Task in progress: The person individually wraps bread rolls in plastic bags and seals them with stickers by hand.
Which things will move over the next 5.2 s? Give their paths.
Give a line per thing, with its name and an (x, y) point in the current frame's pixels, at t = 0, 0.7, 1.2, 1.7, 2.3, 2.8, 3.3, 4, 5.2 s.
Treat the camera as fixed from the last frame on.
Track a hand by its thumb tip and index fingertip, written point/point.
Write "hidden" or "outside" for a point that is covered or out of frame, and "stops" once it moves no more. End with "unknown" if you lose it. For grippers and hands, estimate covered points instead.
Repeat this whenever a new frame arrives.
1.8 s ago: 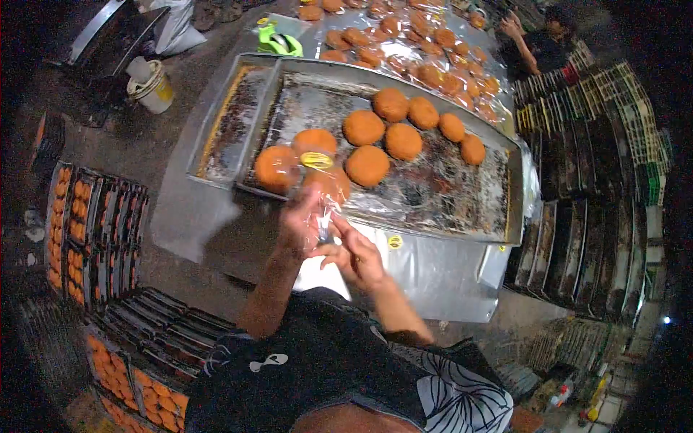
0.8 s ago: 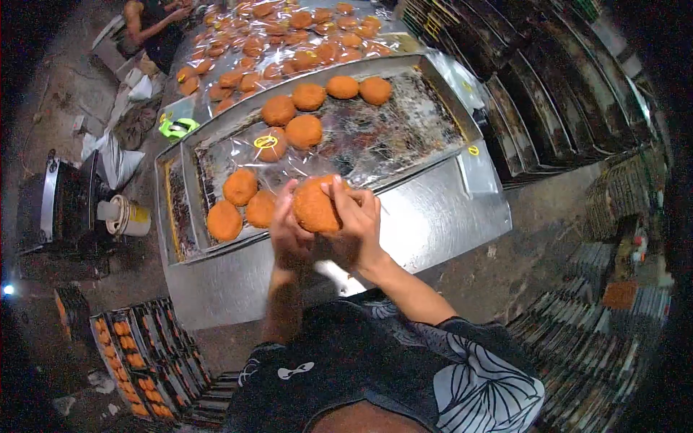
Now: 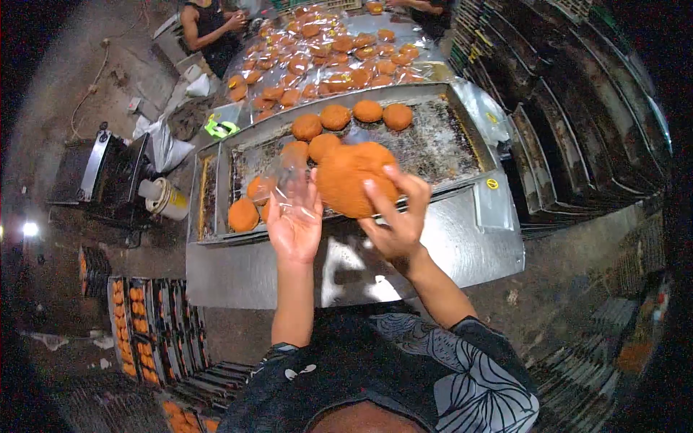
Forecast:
round orange bread roll: (356, 179) (347, 224) (322, 244) (288, 240) (345, 28) hidden hidden hidden hidden
round orange bread roll: (272, 212) (272, 212) (272, 212) (272, 212) (272, 212) (272, 212) (273, 212) (321, 216) hidden
clear plastic bag with yellow sticker: (290, 186) (270, 201) (236, 207) (259, 223) (345, 28) hidden hidden hidden hidden
clear plastic bag with yellow sticker: hidden hidden hidden hidden hidden (362, 252) (212, 240) (293, 183) hidden
left hand: (272, 193)/(292, 177) (259, 198)/(269, 191) (221, 215)/(228, 200) (254, 236)/(277, 207) (373, 267)/(375, 267) (380, 261)/(378, 259) (205, 239)/(210, 232) (293, 211)/(307, 190) (377, 259)/(378, 256)
right hand: (367, 213)/(369, 181) (353, 251)/(354, 225) (325, 264)/(317, 278) (288, 259)/(294, 235) (363, 223)/(365, 213) (380, 259)/(377, 256) (274, 212)/(286, 189) (303, 227)/(342, 188) (385, 268)/(382, 268)

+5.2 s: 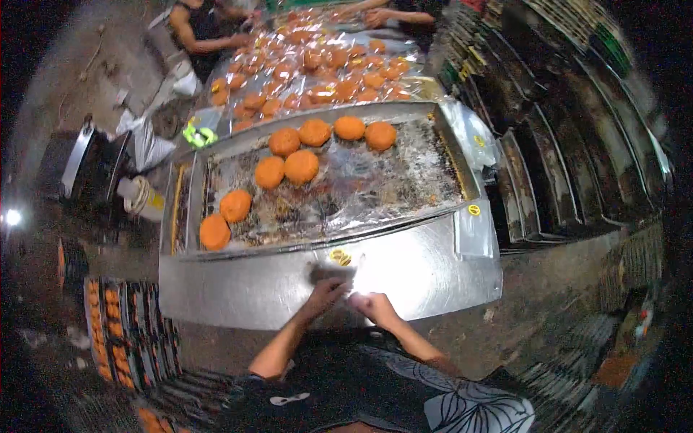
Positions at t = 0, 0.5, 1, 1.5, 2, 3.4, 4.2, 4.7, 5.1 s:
round orange bread roll: (301, 166) (301, 166) (299, 160) (244, 234) (355, 77) hidden hidden hidden hidden
round orange bread roll: (349, 128) (349, 128) (349, 128) (349, 128) (349, 128) (349, 128) (273, 234) outside hidden
clear plastic bag with yellow sticker: (345, 276) (320, 261) (181, 241) (211, 220) (350, 77) hidden hidden hidden hidden
clear plastic bag with yellow sticker: hidden hidden hidden hidden hidden (253, 213) (257, 226) outside hidden
left hand: (349, 288)/(351, 283) (341, 286)/(338, 277) (167, 245)/(183, 231) (214, 238)/(234, 211) (350, 291)/(352, 286) (254, 216)/(261, 208) (260, 231)/(283, 220) (344, 287)/(345, 288) (361, 296)/(359, 293)
right hand: (357, 298)/(354, 298) (347, 250)/(337, 243) (281, 177)/(290, 154) (236, 256)/(241, 220) (319, 174)/(322, 155) (283, 208)/(277, 204) (272, 249)/(294, 216) (338, 276)/(338, 269) (372, 304)/(371, 295)

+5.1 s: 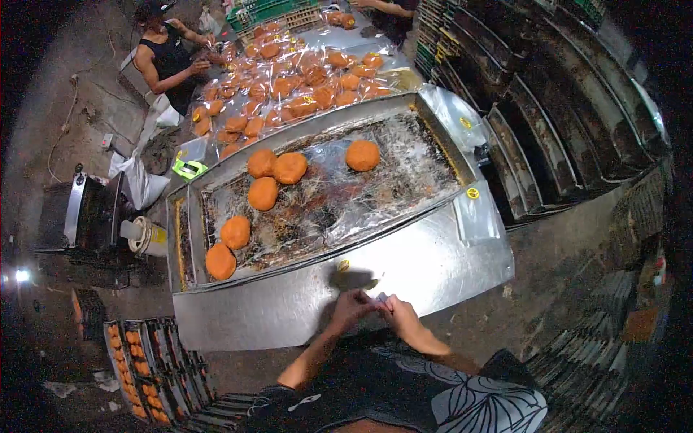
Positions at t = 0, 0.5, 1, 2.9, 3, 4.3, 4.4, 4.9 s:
round orange bread roll: (363, 156) (363, 156) (232, 275) hidden hidden hidden hidden hidden
round orange bread roll: (235, 232) (235, 232) (235, 232) (235, 232) (235, 232) (312, 136) (295, 75) hidden
clear plastic bag with yellow sticker: (358, 285) (288, 244) (201, 285) hidden hidden hidden hidden hidden
clear plastic bag with yellow sticker: hidden hidden hidden (300, 265) (289, 245) (309, 146) (294, 84) hidden
left hand: (372, 301)/(371, 298) (279, 249)/(290, 240) (200, 291)/(199, 277) (321, 297)/(316, 288) (306, 293)/(298, 281) (372, 309)/(363, 299) (364, 307)/(364, 303) (360, 297)/(359, 294)
right hand: (385, 307)/(383, 298) (310, 253)/(297, 252) (257, 284)/(237, 268) (337, 262)/(316, 259) (321, 253)/(299, 246) (293, 189)/(303, 162) (303, 236)/(313, 204) (363, 308)/(368, 304)

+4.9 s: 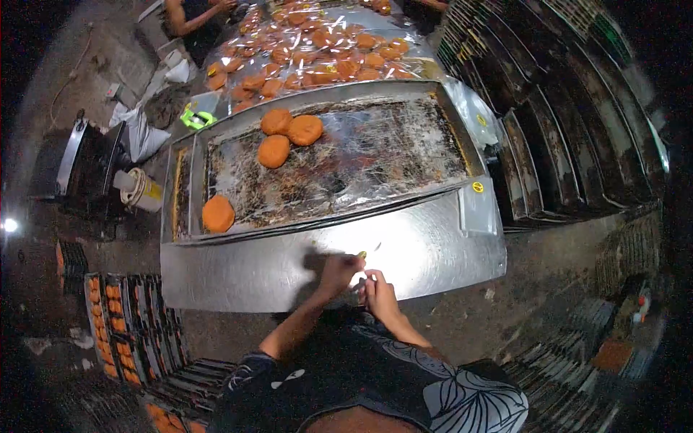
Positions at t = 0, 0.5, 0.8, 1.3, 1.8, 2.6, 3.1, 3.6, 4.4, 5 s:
round orange bread roll: (218, 213) (218, 213) (218, 215) (225, 214) (332, 197) (335, 198) hidden hidden hidden hidden
clear plastic bag with yellow sticker: (363, 271) (244, 195) (174, 250) (175, 215) (280, 190) (343, 191) hidden hidden hidden hidden
clear plastic bag with yellow sticker: hidden hidden hidden hidden hidden hidden hidden hidden (370, 256) (215, 221)
stack of clear plastic bags: (478, 208) (478, 208) (478, 208) (478, 208) (478, 208) (478, 208) (478, 208) (466, 225) (357, 258) (357, 258)
left hand: (362, 265)/(360, 263) (252, 242)/(251, 233) (168, 251)/(171, 240) (188, 218)/(183, 207) (315, 191)/(289, 173) (359, 231)/(367, 229) (370, 238)/(375, 235) (391, 259)/(390, 258) (382, 276)/(382, 271) (223, 227)/(230, 216)
right hand: (363, 278)/(368, 275) (267, 205)/(255, 198) (222, 220)/(196, 215) (225, 237)/(204, 209) (329, 218)/(346, 188) (382, 205)/(386, 199) (486, 203)/(497, 206) (463, 237)/(466, 233) (387, 276)/(390, 275) (253, 195)/(256, 184)

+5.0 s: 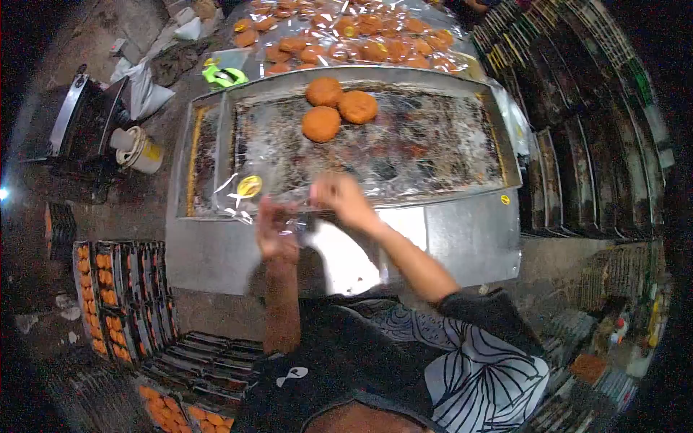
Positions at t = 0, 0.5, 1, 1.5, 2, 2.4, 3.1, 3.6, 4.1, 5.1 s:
round orange bread roll: (321, 123) (275, 191) (382, 211) hidden hidden hidden hidden hidden hidden hidden
round orange bread roll: (324, 92) (324, 92) (324, 92) (324, 92) (324, 92) (324, 92) (270, 187) (368, 212) hidden hidden
round orange bread roll: (357, 107) (357, 107) (357, 107) (357, 107) (357, 107) (357, 107) (357, 107) (357, 107) (357, 107) (370, 146)
clear plastic bag with yellow sticker: (263, 200) (221, 195) (388, 214) hidden hidden hidden hidden hidden hidden hidden
clear plastic bag with yellow sticker: hidden hidden hidden (404, 255) (415, 265) (406, 175) (234, 191) (374, 206) hidden hidden
clear plastic bag with yellow sticker: hidden hidden hidden hidden hidden hidden hidden hidden (407, 260) (260, 199)
left hand: (273, 208)/(279, 195) (239, 206)/(233, 185) (390, 262)/(390, 257) (400, 273)/(403, 263) (414, 275)/(410, 272) (392, 233)/(385, 211) (225, 200)/(226, 183) (370, 229)/(376, 222) (402, 272)/(404, 267) (245, 198)/(259, 188)
right hand: (319, 176)/(319, 162) (277, 224)/(269, 199) (405, 207)/(405, 200) (420, 306)/(418, 297) (420, 283)/(421, 283) (432, 197)/(409, 180) (289, 202)/(280, 178) (396, 239)/(422, 213) (418, 292)/(413, 282) (359, 161)/(379, 133)

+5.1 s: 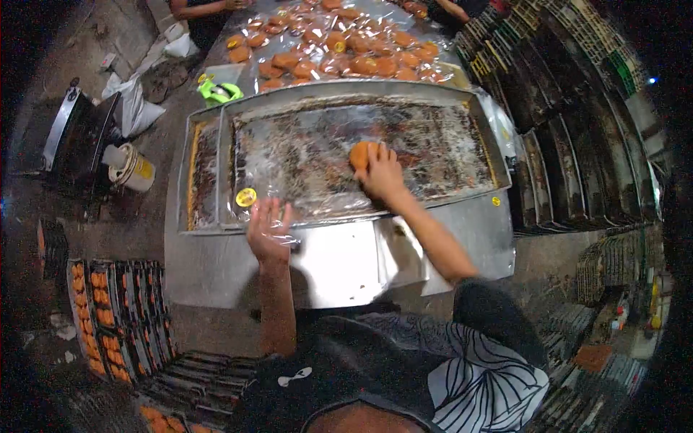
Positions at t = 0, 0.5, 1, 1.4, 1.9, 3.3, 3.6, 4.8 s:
round orange bread roll: (365, 157) (328, 216) hidden hidden hidden hidden hidden hidden
clear plastic bag with yellow sticker: (265, 210) (309, 193) (421, 102) hidden hidden hidden hidden hidden
metal baking tray full of rolls: hidden hidden outside outside outside outside (193, 360) (350, 157)
left hand: (251, 209)/(264, 199) (301, 210)/(293, 194) (371, 277)/(368, 261) outside outside outside outside (401, 284)/(403, 276)
right hand: (358, 171)/(376, 144) (340, 235)/(375, 178) (417, 120)/(418, 113) (314, 387)/(296, 378) (290, 430)/(281, 421) outside (252, 347)/(251, 341) (438, 261)/(444, 255)

